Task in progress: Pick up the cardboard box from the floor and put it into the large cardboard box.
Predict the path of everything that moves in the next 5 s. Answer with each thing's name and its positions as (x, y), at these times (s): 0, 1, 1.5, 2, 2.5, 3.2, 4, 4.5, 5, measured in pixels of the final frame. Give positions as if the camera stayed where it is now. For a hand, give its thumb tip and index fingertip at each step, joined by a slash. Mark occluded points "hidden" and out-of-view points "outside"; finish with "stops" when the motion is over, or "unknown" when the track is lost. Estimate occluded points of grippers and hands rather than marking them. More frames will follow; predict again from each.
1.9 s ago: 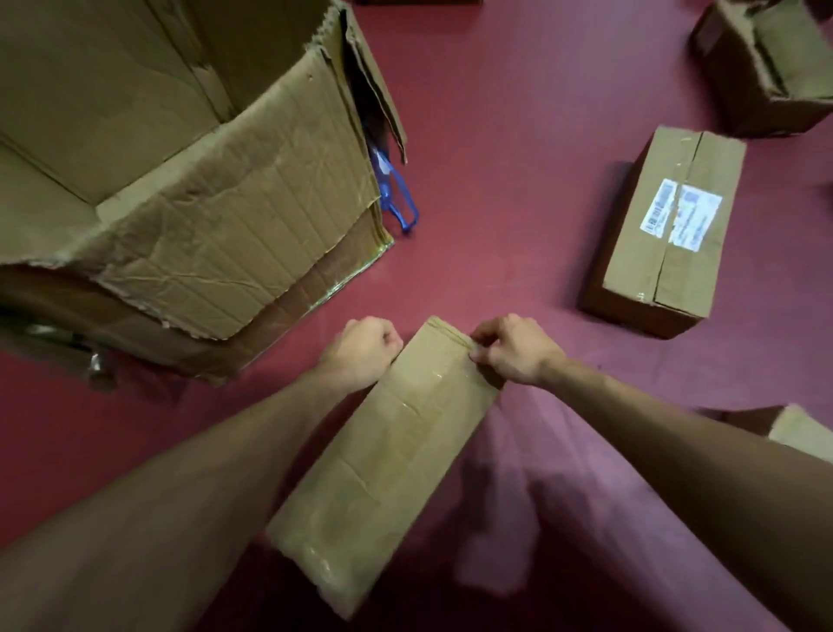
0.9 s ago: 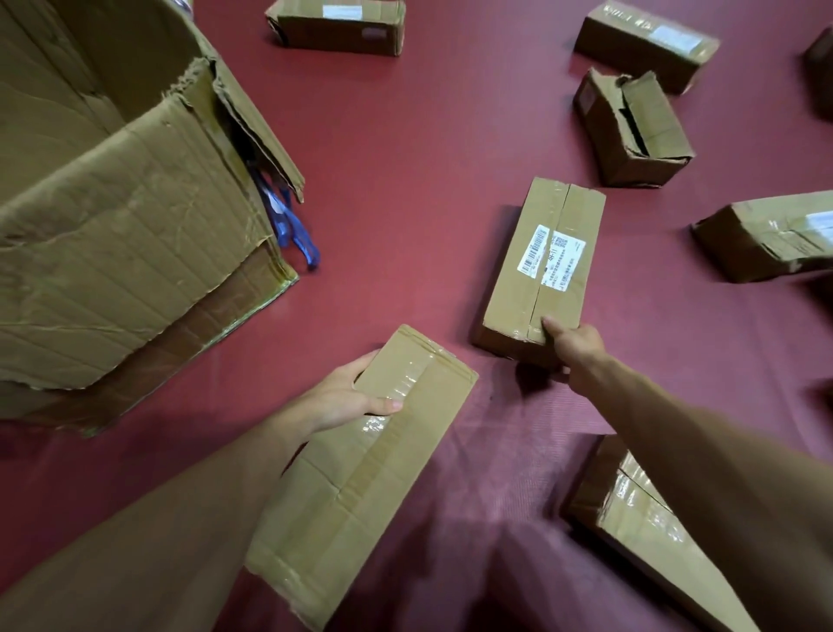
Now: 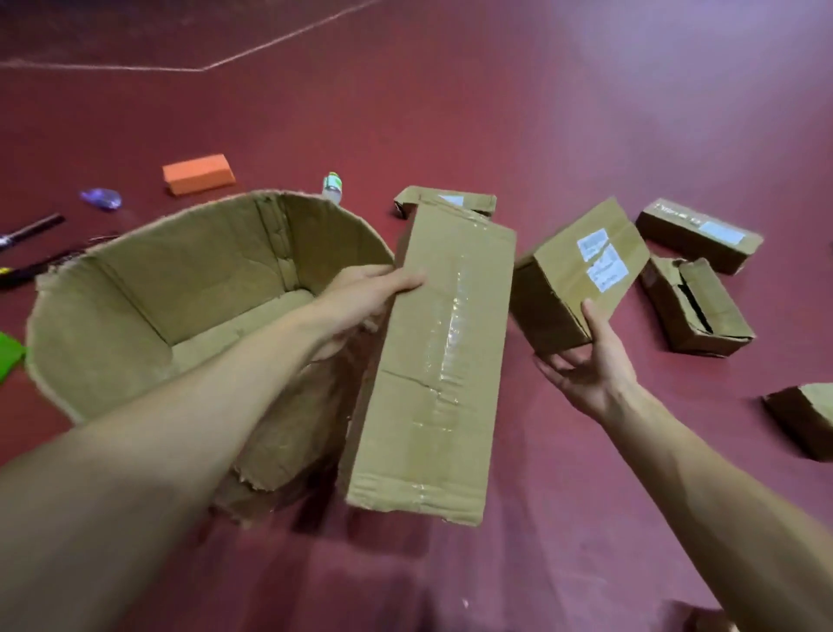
long plain taped cardboard box: (432, 362) (208, 382) (208, 382) hidden hidden hidden hidden hidden hidden
cardboard box with split white label: (582, 276) (285, 343) (285, 343) hidden hidden hidden hidden hidden hidden
glossy taped cardboard box with slit seam: outside outside outside outside outside (746, 519) (755, 536) (650, 363) (279, 201)
worn cardboard box with side barcode: hidden hidden hidden outside outside outside outside outside (378, 113)
left hand: (429, 275)/(427, 291) (171, 266)/(182, 273) (431, 323)/(437, 318) (763, 567)/(754, 547) outside/(736, 612) (826, 542)/(794, 531) outside (715, 418)/(681, 395) (114, 30)/(88, 47)
right hand: (575, 296)/(566, 324) (304, 293)/(322, 272) (518, 344)/(522, 324) outside outside outside outside (819, 470)/(831, 484) (376, 109)/(447, 155)

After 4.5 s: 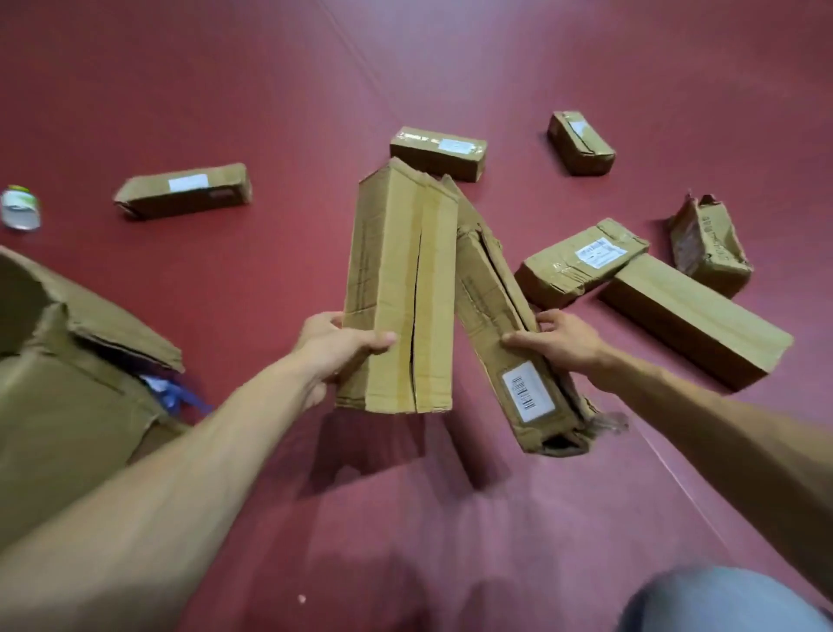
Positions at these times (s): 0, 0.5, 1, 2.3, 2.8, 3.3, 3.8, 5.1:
worn cardboard box with side barcode: (514, 326) outside outside hidden hidden hidden hidden hidden
cardboard box with loose open flap: (447, 219) (447, 219) (447, 219) (447, 219) (447, 219) (447, 219) (447, 215) (477, 165)
creased cardboard box with white label: (581, 263) (581, 263) (581, 263) (581, 263) (581, 263) (581, 263) (581, 262) (550, 174)
right hand: (501, 337)/(517, 341) outside outside outside outside (595, 57)/(599, 77) (573, 247)/(597, 281) (562, 159)/(581, 184)

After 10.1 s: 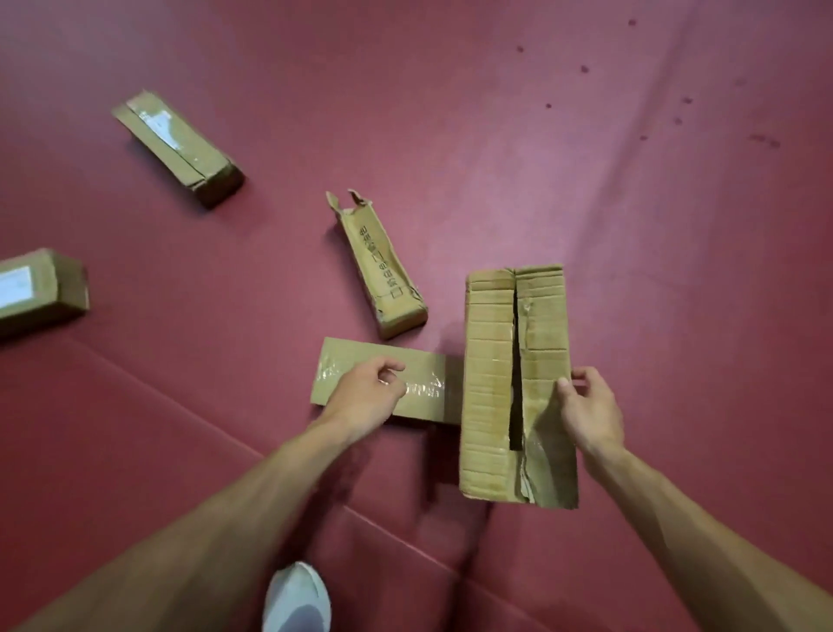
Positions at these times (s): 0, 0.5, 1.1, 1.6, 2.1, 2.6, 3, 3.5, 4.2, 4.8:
cardboard box with gaping taped seam: (518, 386) (446, 324) (423, 329) (418, 342) hidden hidden hidden hidden hidden hidden
smooth sealed cardboard box with clear tape: (391, 382) (391, 382) (400, 397) (353, 454) hidden hidden hidden hidden hidden hidden
left hand: (400, 382)/(408, 367) (366, 351)/(366, 327) (363, 384)/(356, 370) (316, 444)/(300, 421) unknown
right hand: (565, 374)/(561, 373) (467, 294)/(463, 302) (443, 322)/(437, 319) (428, 348)/(449, 324) unknown

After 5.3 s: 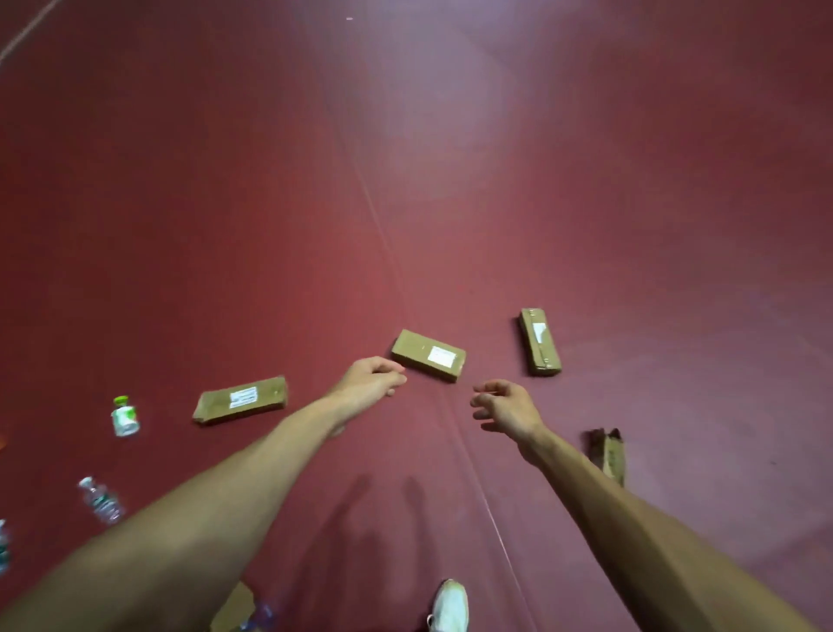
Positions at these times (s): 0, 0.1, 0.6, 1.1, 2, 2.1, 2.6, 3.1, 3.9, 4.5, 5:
torn cardboard box with Chinese print: (607, 456) (607, 456) (607, 456) (607, 456) (612, 370) (603, 347) (577, 322) (566, 329) (563, 262) (483, 266) (268, 418)
narrow cardboard box with torn label: (539, 341) (539, 341) (539, 341) (539, 341) (539, 341) (539, 341) (539, 341) (537, 338) (525, 266) (432, 302) (134, 631)
left hand: (403, 379)/(408, 373) (463, 364)/(466, 359) (581, 354)/(586, 351) (604, 400)/(607, 399) (584, 349)/(586, 348) (572, 331)/(572, 331) (538, 323)/(525, 318) (543, 327)/(526, 326) (545, 258)/(516, 263) (461, 280)/(430, 298) (175, 604)/outside
right hand: (475, 403)/(473, 394) (530, 395)/(527, 387) (638, 403)/(638, 401) (627, 442)/(645, 448) (608, 376)/(626, 379) (601, 354)/(617, 354) (570, 327)/(585, 325) (558, 334)/(570, 332) (560, 269)/(570, 264) (492, 269)/(485, 259) (280, 441)/(275, 397)

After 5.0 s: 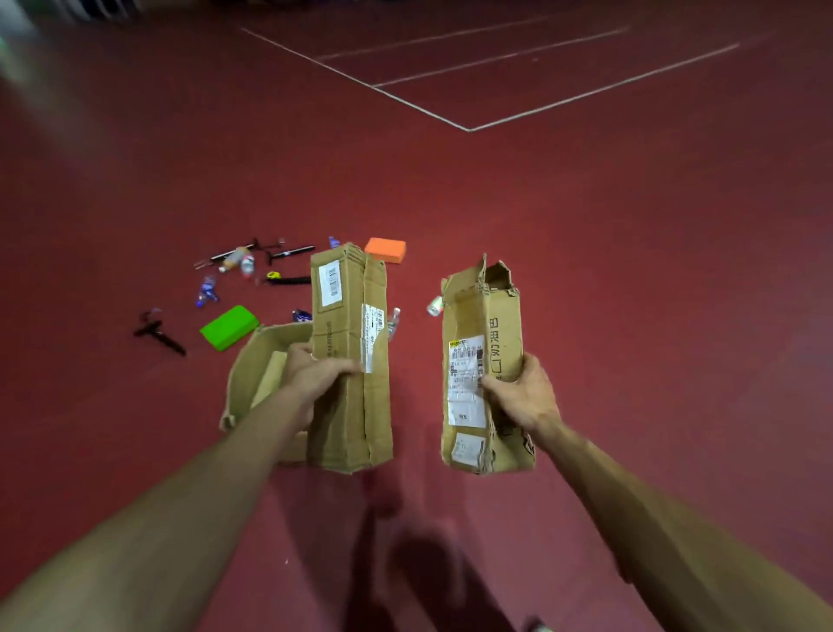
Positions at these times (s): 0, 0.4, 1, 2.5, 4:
torn cardboard box with Chinese print: (485, 367) (367, 315) (309, 319) hidden hidden
narrow cardboard box with torn label: (349, 358) (241, 324) (228, 311) hidden hidden
left hand: (366, 366)/(332, 351) (260, 312)/(226, 312) (234, 299)/(222, 297) (472, 334)/(479, 333) (628, 489)/(632, 487)
right hand: (474, 380)/(503, 363) (358, 311)/(383, 307) (311, 307)/(334, 307) (510, 406)/(514, 404) (645, 529)/(663, 537)

